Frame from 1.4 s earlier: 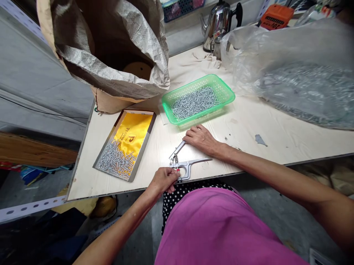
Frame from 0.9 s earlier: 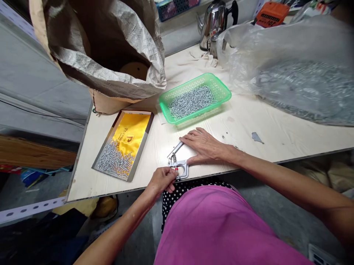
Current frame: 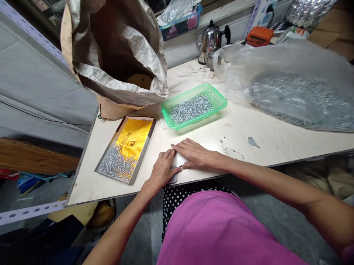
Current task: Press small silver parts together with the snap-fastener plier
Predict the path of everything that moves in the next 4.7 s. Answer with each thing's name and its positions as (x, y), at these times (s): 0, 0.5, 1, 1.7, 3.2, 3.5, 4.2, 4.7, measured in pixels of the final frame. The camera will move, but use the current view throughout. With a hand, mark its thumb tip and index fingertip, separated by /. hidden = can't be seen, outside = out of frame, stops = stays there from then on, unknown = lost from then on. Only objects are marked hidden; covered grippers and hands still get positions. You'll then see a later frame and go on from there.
silver snap-fastener plier: (177, 166) (179, 160) (166, 164) (168, 170) (169, 165) stops
left hand: (180, 167)/(177, 150) (179, 162)/(178, 161) (189, 172)/(187, 159) (201, 179)/(192, 164) (127, 155)/(129, 156) (157, 171)/(159, 169) (165, 171)/(162, 174) (168, 174)/(161, 180)
right hand: (181, 167)/(171, 148) (181, 161)/(183, 158) (182, 150)/(182, 149) (162, 175)/(164, 174) (180, 167)/(181, 168) (182, 165)/(181, 166) stops

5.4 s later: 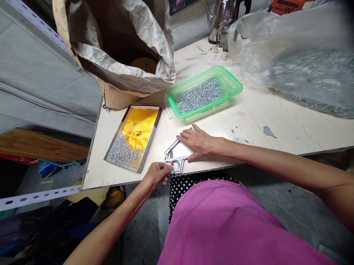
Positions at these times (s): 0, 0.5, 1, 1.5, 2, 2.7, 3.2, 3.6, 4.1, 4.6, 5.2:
silver snap-fastener plier: (178, 158) (177, 158) (182, 158) (187, 152) (186, 146) (171, 155) (172, 156) (175, 156) (175, 153) (180, 154) (181, 154)
left hand: (178, 167)/(172, 171) (176, 167)/(172, 170) (185, 163)/(183, 145) (190, 157)/(186, 147) (187, 152)/(182, 142) (205, 168)/(199, 153) (196, 164)/(201, 154) (128, 148)/(132, 149) (131, 149)/(133, 151) (169, 156)/(169, 160) (176, 159)/(175, 165)
right hand: (188, 161)/(179, 139) (187, 159)/(185, 144) (187, 159)/(185, 147) (196, 153)/(195, 146) (192, 149)/(192, 141) (175, 144)/(175, 144) (159, 165)/(158, 171) (186, 95)/(183, 90) (183, 158)/(179, 156) (192, 152)/(190, 153) (194, 152)/(192, 153)

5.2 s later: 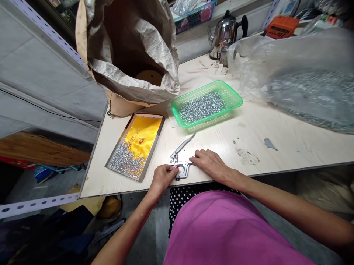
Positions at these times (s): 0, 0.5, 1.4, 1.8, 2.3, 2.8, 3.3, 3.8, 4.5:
silver snap-fastener plier: (184, 163) (183, 163) (184, 167) (184, 166) (183, 166) (192, 161) (192, 160) (179, 169) (177, 172)
left hand: (178, 169)/(177, 174) (178, 169)/(175, 176) (180, 176)/(179, 179) (181, 176)/(179, 179) (180, 176)/(178, 181) (193, 166)/(192, 152) (194, 164)/(191, 160) (208, 183)/(205, 170) (143, 173)/(147, 169)
right hand: (197, 162)/(195, 163) (197, 162)/(196, 164) (196, 168)/(192, 161) (198, 167)/(184, 142) (198, 165)/(194, 152) (198, 165)/(197, 156) (196, 163)/(197, 159) (196, 145)/(198, 146) (167, 174)/(169, 175)

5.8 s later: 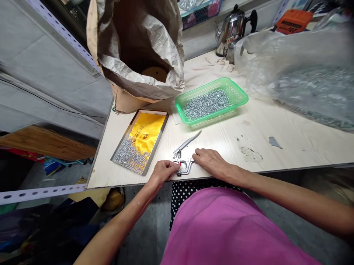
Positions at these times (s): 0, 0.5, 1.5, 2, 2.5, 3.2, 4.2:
silver snap-fastener plier: (186, 160) (186, 161) (186, 162) (189, 160) (196, 156) (181, 157) (178, 168)
left hand: (182, 165)/(179, 170) (186, 168)/(176, 175) (188, 172)/(180, 176) (190, 169)/(188, 156) (199, 163)/(196, 149) (204, 167)/(200, 152) (146, 162)/(150, 159)
right hand: (199, 160)/(197, 162) (199, 160)/(197, 162) (197, 165)/(194, 146) (197, 161)/(197, 153) (205, 161)/(202, 152) (199, 151)/(195, 145) (167, 164)/(169, 166)

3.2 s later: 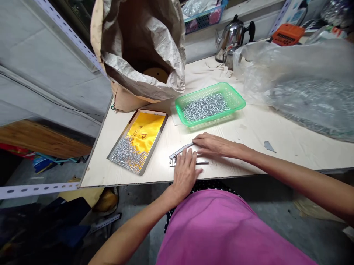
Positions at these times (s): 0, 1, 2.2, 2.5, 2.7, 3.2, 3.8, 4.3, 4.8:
silver snap-fastener plier: (178, 158) (176, 168) (178, 164) (180, 162) stops
small silver pin: hidden hidden hidden (166, 159) (168, 161) (172, 164) (174, 167) stops
left hand: (200, 168)/(197, 153) (143, 161)/(148, 158) (143, 153)/(143, 157) (173, 163)/(171, 167) (176, 166)/(175, 165) (173, 166)/(172, 168) (176, 168)/(174, 171) (179, 172)/(176, 176) (180, 171)/(176, 175)
right hand: (196, 153)/(193, 146) (164, 164)/(166, 166) (184, 161)/(184, 161) (169, 160)/(166, 160) (170, 161)/(168, 162) (180, 165)/(174, 162) (196, 165)/(191, 163) (197, 170)/(189, 145) (196, 164)/(193, 149)

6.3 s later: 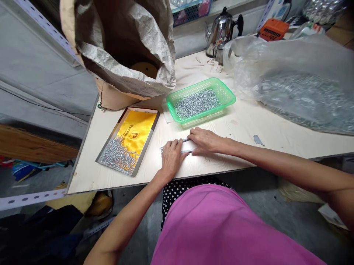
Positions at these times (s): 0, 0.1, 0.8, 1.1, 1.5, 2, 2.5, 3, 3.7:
silver snap-fastener plier: (183, 147) (172, 150) (170, 160) (167, 161) (167, 161) (167, 162) (169, 160) stops
left hand: (188, 152)/(184, 141) (191, 157)/(188, 145) (202, 176)/(197, 161) (201, 177)/(196, 159) (200, 177)/(195, 165) (190, 172)/(195, 165) (159, 167)/(159, 166) (159, 165)/(159, 167) (122, 128)/(124, 129)
right hand: (193, 153)/(192, 142) (193, 154)/(191, 140) (162, 165)/(166, 164) (162, 167)/(165, 166) (162, 168)/(166, 168) (161, 166)/(164, 168) (183, 144)/(179, 142) stops

